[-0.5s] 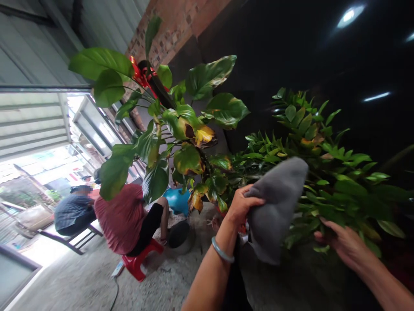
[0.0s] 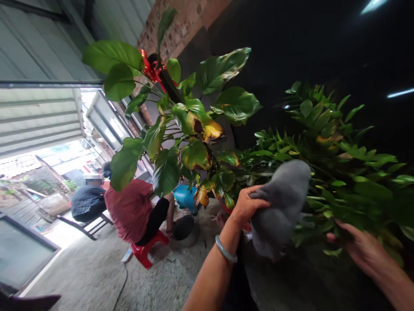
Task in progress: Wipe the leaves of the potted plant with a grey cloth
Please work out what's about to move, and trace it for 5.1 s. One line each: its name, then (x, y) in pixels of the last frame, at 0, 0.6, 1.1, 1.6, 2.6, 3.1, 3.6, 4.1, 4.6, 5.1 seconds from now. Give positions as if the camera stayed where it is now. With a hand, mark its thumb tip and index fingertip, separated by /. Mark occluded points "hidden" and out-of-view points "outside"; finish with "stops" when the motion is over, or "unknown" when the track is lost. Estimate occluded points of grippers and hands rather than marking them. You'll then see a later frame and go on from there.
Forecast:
grey cloth: (279, 207) (268, 204) (267, 204) (265, 213) (234, 240) (267, 257) (278, 251) (286, 250) (289, 252) (282, 243)
left hand: (272, 206)/(271, 191) (263, 210)/(262, 192) (260, 209)/(260, 193) (256, 216)/(255, 200) (231, 225)/(234, 217) (261, 244)/(258, 231) (274, 240)/(271, 224) (285, 242)/(289, 227) (288, 241)/(289, 229) (282, 229)/(281, 221)
right hand: (333, 225)/(338, 220) (332, 227)/(337, 221) (331, 225)/(338, 221) (330, 224)/(335, 222) (330, 227)/(334, 223) (330, 225)/(335, 223) (329, 223)/(336, 225) (328, 222)/(336, 226) (324, 225)/(336, 229) (325, 226)/(333, 229)

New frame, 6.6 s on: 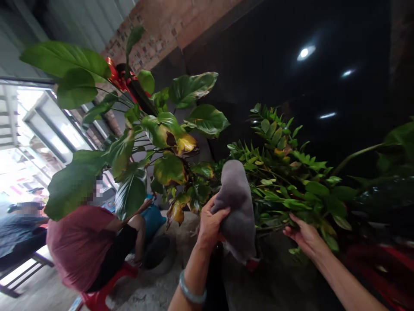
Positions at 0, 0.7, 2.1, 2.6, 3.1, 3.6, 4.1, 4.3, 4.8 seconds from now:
grey cloth: (236, 211) (253, 239) (209, 224) (225, 230) (250, 227) (266, 247) (272, 254) (244, 203) (245, 216)
left hand: (231, 209)/(227, 194) (251, 229)/(253, 220) (200, 208)/(198, 202) (212, 219)/(212, 210) (241, 222)/(241, 210) (252, 235)/(255, 223) (267, 245)/(266, 234) (236, 194)/(233, 187) (239, 211)/(238, 201)
right hand: (284, 214)/(292, 216) (289, 220)/(296, 220) (289, 222)/(295, 222) (291, 223)/(295, 222) (291, 222)/(294, 224) stops

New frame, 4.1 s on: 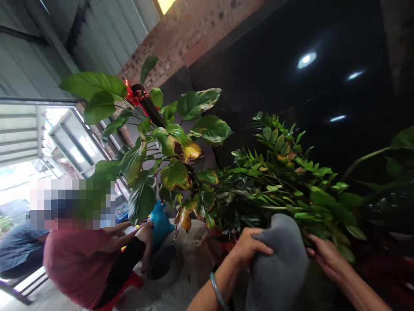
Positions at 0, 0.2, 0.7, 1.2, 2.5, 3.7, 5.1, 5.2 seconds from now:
grey cloth: (279, 262) (249, 209) (251, 222) (235, 228) (225, 224) (272, 249) (250, 207) (251, 212)
left hand: (274, 252)/(273, 241) (241, 200)/(238, 193) (244, 217)/(243, 207) (227, 224)/(227, 214) (219, 219)/(215, 215) (266, 250)/(266, 238) (242, 207)/(239, 196) (244, 211)/(241, 202)

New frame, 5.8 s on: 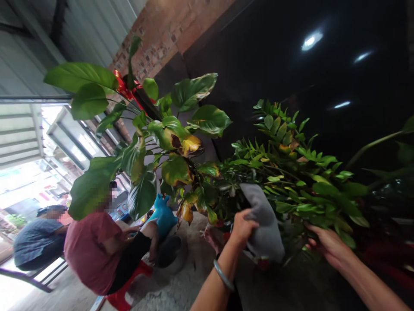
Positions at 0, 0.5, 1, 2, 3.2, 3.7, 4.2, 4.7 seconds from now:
grey cloth: (264, 225) (253, 210) (220, 209) (220, 218) (256, 190) (260, 204) (275, 223) (286, 250)
left hand: (261, 226)/(262, 214) (251, 222)/(254, 206) (217, 212)/(215, 201) (214, 216)/(210, 208) (247, 199)/(243, 186) (250, 201)/(249, 187) (264, 214)/(268, 198) (263, 241)/(272, 229)

